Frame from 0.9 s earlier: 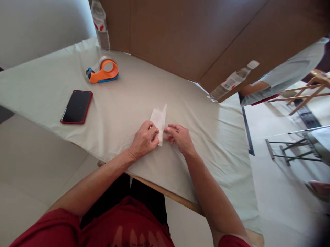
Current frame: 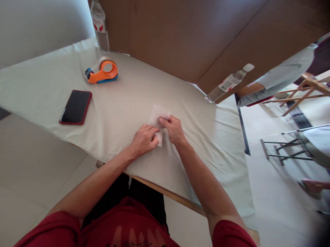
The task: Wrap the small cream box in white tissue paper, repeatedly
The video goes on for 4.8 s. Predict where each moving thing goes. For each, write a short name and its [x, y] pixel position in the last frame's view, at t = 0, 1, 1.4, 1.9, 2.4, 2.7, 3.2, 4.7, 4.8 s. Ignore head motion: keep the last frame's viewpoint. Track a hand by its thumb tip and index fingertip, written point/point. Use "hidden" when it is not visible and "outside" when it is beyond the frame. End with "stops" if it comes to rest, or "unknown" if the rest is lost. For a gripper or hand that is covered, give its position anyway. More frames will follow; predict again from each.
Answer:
white tissue paper: [159, 122] [156, 140] [157, 137] [158, 139] [156, 137] [157, 137] [156, 139] stops
left hand: [153, 136]/[159, 132] [155, 138]/[153, 133] [148, 142]/[155, 131] [158, 137]/[156, 138] [155, 139]/[152, 120] [156, 140]/[153, 126] [155, 142]/[154, 132] [156, 143]/[156, 137] [156, 143]/[156, 137]
right hand: [159, 119]/[158, 119] [154, 148]/[152, 135] [160, 138]/[155, 132] [160, 139]/[158, 136] [160, 138]/[162, 126] [166, 135]/[164, 133] [164, 135]/[159, 134] [163, 131]/[162, 132] [163, 132]/[163, 134]

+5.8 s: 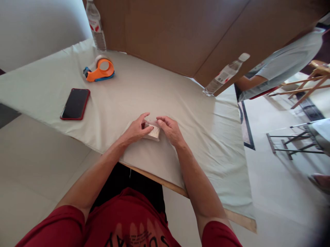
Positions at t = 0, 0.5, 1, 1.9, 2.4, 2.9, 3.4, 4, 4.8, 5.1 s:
left hand: [152, 128]/[150, 114] [152, 127]/[151, 118] [150, 125]/[151, 123] [141, 119]/[144, 115] [145, 126]/[147, 117] [143, 123]/[145, 116] [151, 131]/[151, 118] [152, 134]/[153, 113] [148, 125]/[150, 113] [148, 123]/[149, 111]
right hand: [157, 121]/[154, 119] [155, 122]/[154, 126] [154, 128]/[151, 128] [168, 124]/[165, 122] [154, 133]/[153, 124] [162, 128]/[160, 124] [154, 125]/[153, 128] [161, 115]/[160, 118] [159, 117]/[164, 122] [154, 119]/[156, 125]

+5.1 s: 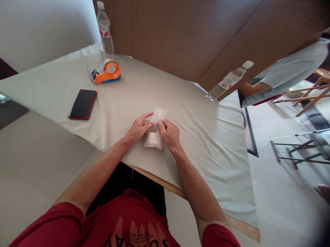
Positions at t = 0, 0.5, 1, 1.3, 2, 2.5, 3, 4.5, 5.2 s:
white tissue paper: [156, 128] [160, 125] [158, 123] [159, 123] [159, 122] [155, 134] [158, 131] [159, 137] [155, 142]
small cream box: [153, 139] [153, 139] [153, 139] [153, 139] [153, 139] [153, 139] [184, 129] [199, 134] [159, 140]
left hand: [152, 125]/[154, 114] [150, 119]/[144, 118] [142, 118]/[140, 119] [143, 121]/[141, 114] [145, 131]/[149, 115] [146, 139]/[146, 138] [151, 154]/[150, 129] [153, 144]/[152, 125] [152, 145]/[153, 124]
right hand: [159, 121]/[160, 127] [171, 117]/[167, 122] [174, 117]/[173, 122] [174, 122]/[174, 122] [167, 135]/[165, 129] [168, 141]/[166, 140] [177, 134]/[182, 127] [174, 133]/[174, 125] [158, 144]/[155, 135]

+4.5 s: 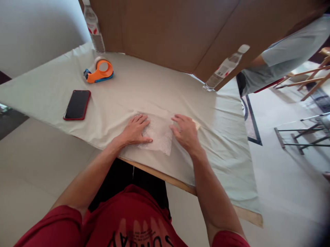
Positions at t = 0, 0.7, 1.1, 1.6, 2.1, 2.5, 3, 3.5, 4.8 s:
white tissue paper: [156, 132] [151, 136] [151, 136] [151, 136] [151, 136] [151, 136] [151, 136] [151, 131] [155, 124]
small cream box: [196, 126] [154, 134] [153, 122] [152, 124] [152, 124] [152, 125] [153, 124] [152, 123] [155, 121]
left hand: [151, 140]/[149, 121] [150, 141]/[150, 119] [150, 142]/[149, 113] [147, 139]/[146, 115] [146, 138]/[145, 115] [146, 136]/[145, 115] [135, 148]/[143, 136] [143, 134]/[145, 135] [151, 122]/[148, 121]
right hand: [171, 126]/[170, 119] [154, 138]/[151, 130] [153, 128]/[151, 118] [150, 129]/[152, 121] [149, 129]/[152, 121] [150, 129]/[151, 119] [151, 129]/[152, 114] [159, 122]/[156, 112] [162, 120]/[164, 124]

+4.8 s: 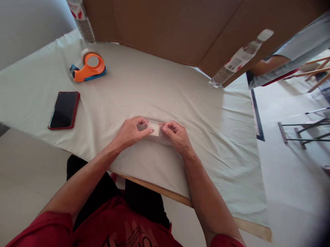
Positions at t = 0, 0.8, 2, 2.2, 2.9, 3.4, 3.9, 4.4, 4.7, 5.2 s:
white tissue paper: [155, 132] [154, 137] [140, 135] [137, 134] [146, 121] [145, 120] [149, 118] [150, 119] [150, 119] [157, 120]
small cream box: [154, 130] [152, 137] hidden hidden hidden hidden hidden [146, 133] [147, 133] [151, 135]
left hand: [150, 129]/[146, 128] [148, 133]/[146, 134] [134, 127]/[131, 126] [130, 128]/[127, 123] [131, 131]/[129, 131] [135, 133]/[132, 133] [141, 129]/[137, 130] [140, 125]/[137, 128] [141, 125]/[137, 127] [146, 131]/[150, 133]
right hand: [162, 126]/[164, 131] [164, 129]/[166, 132] [146, 140]/[145, 135] [147, 139]/[145, 135] [145, 138]/[146, 137] [144, 139]/[146, 137] [145, 138]/[145, 135] [144, 140]/[143, 122] [145, 138]/[146, 131] [144, 140]/[145, 132]

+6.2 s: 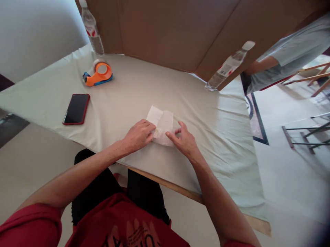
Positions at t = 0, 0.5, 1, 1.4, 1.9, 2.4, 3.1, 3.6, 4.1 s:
white tissue paper: [161, 126] [161, 125] [159, 125] [159, 123] [156, 120] [151, 121] [151, 121] [152, 122] [154, 121]
left hand: [149, 133]/[154, 133] [149, 133]/[154, 132] [150, 133]/[154, 132] [151, 133]/[154, 132] [151, 134]/[154, 133] [148, 132]/[149, 127] [151, 134]/[157, 126] [151, 134]/[157, 128] [150, 134]/[152, 126]
right hand: [166, 132]/[176, 121] [168, 135]/[178, 126] [161, 129]/[170, 121] [161, 132]/[169, 116] [157, 126]/[167, 114] [156, 136]/[157, 118] [158, 124]/[153, 113] [154, 115]/[157, 113] [153, 117]/[153, 118]

